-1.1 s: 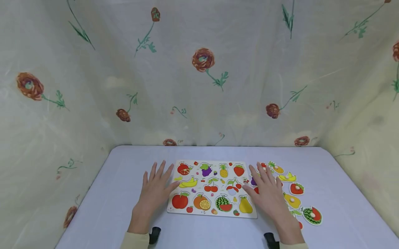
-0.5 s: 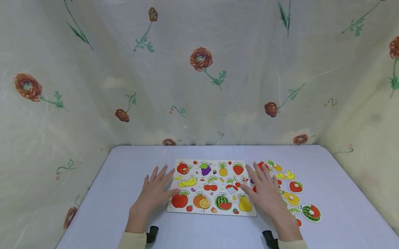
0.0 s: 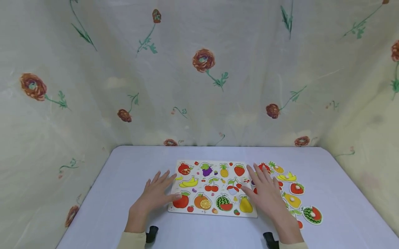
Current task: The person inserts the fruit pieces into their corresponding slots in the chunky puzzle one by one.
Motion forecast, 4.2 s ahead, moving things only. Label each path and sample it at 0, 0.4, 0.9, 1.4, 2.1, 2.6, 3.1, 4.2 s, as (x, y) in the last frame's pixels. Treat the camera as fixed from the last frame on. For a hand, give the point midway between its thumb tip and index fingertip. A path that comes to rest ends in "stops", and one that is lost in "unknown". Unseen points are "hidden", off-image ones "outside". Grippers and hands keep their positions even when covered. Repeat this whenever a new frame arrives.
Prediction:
left hand: (187, 180) (187, 186) (187, 191) stops
right hand: (248, 172) (251, 173) (254, 172) (257, 172) (263, 170) (264, 167) stops

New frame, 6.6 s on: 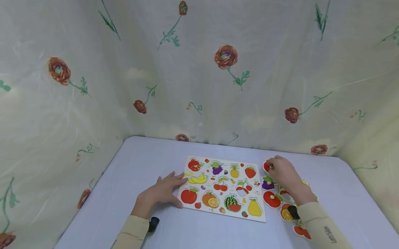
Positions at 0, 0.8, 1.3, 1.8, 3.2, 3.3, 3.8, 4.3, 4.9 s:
red pomegranate puzzle piece: (268, 165) (251, 163) (241, 165) (230, 166) (211, 166) (209, 165) (206, 163) (199, 164) (194, 164)
right hand: (270, 165) (254, 162) (245, 164) (236, 165) (217, 165) (216, 164) (211, 162) (205, 161) (200, 161)

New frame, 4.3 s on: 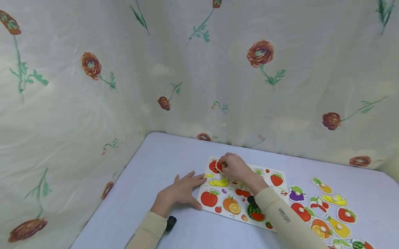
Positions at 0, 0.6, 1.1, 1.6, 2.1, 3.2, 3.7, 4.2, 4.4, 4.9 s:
right hand: (226, 164) (222, 163) (220, 163) (220, 163) (219, 164) (230, 163) (241, 168) (249, 170) (251, 171) (258, 175)

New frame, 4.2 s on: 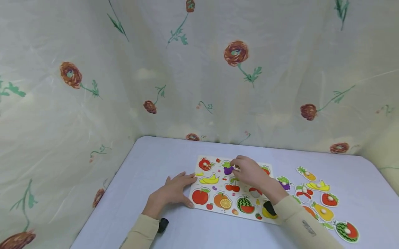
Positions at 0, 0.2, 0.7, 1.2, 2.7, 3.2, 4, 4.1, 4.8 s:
purple grape puzzle piece: (284, 184) (284, 184) (284, 184) (284, 184) (284, 184) (282, 184) (281, 184) (281, 183) (273, 178)
right hand: (236, 165) (239, 166) (246, 169) (253, 172) (276, 177) (282, 179) (281, 180) (282, 179) (273, 175)

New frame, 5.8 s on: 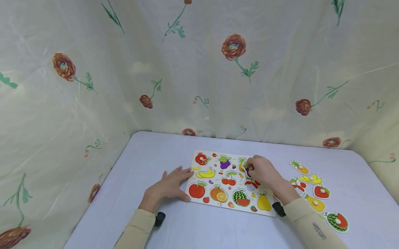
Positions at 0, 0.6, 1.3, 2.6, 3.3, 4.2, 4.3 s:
purple grape puzzle piece: (249, 169) (238, 167) (227, 164) (224, 163) stops
right hand: (252, 166) (241, 164) (233, 162) (228, 160) stops

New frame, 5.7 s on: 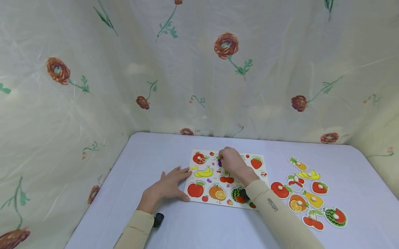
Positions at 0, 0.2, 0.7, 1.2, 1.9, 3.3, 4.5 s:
right hand: (226, 157) (226, 157) (237, 157) (249, 159) (261, 160) (291, 159) (295, 161)

